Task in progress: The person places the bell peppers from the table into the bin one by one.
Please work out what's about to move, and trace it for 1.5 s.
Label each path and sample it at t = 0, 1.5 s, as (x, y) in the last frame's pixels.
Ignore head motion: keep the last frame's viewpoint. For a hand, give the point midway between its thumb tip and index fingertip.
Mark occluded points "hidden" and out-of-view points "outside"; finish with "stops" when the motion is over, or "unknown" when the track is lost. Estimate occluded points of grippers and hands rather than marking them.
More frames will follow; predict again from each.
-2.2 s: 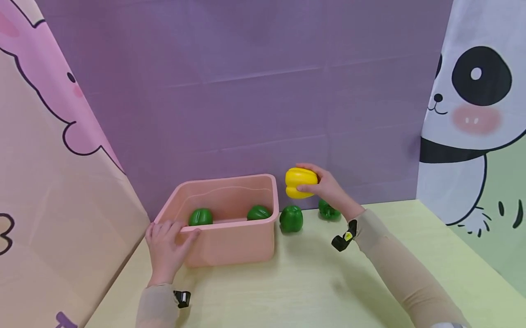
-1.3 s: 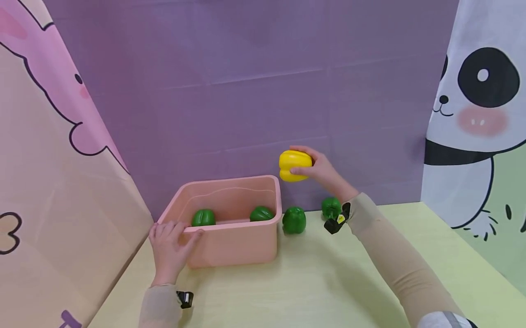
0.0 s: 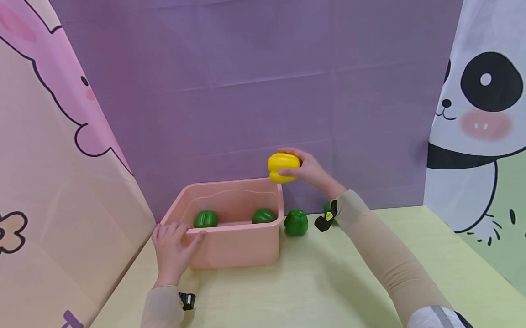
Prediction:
yellow bell pepper: (283, 168) (264, 191)
right hand: (272, 161) (252, 185)

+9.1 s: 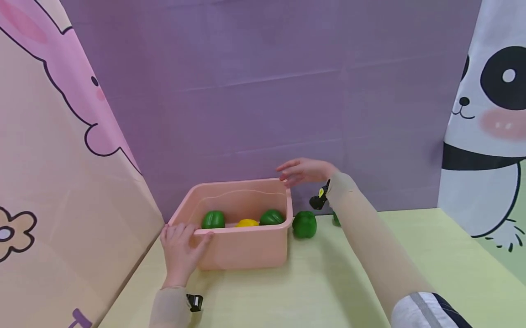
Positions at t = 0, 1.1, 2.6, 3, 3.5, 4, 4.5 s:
green bell pepper: (336, 220) (336, 220) (345, 219) (345, 224) stops
right hand: (274, 173) (340, 194) (329, 207) (331, 210) (342, 215) (340, 214) (331, 217)

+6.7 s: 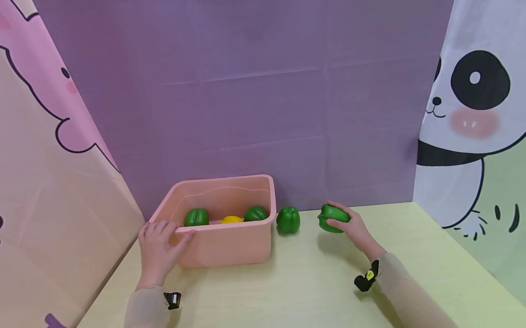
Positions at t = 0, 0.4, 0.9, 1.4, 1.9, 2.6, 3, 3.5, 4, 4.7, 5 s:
green bell pepper: (334, 219) (335, 215) (331, 212) (332, 209) (330, 204) (329, 198) (323, 195) (319, 191) (310, 188) (301, 182) (297, 182)
right hand: (319, 210) (320, 207) (316, 205) (317, 201) (316, 196) (314, 190) (309, 187) (304, 183) (296, 181) (286, 176) (281, 174)

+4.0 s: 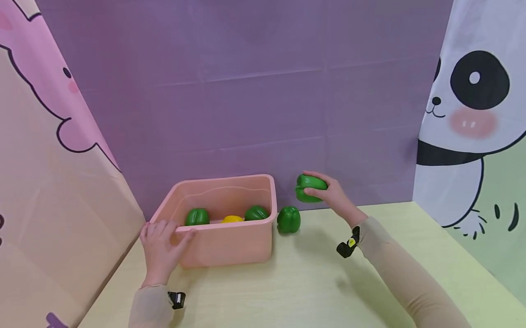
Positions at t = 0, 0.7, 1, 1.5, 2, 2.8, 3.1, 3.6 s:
green bell pepper: (311, 188) (302, 182) (298, 181) (293, 177) (288, 176) (274, 174) stops
right hand: (296, 181) (287, 175) (282, 174) (277, 170) (273, 169) (260, 167) (258, 167) (256, 167)

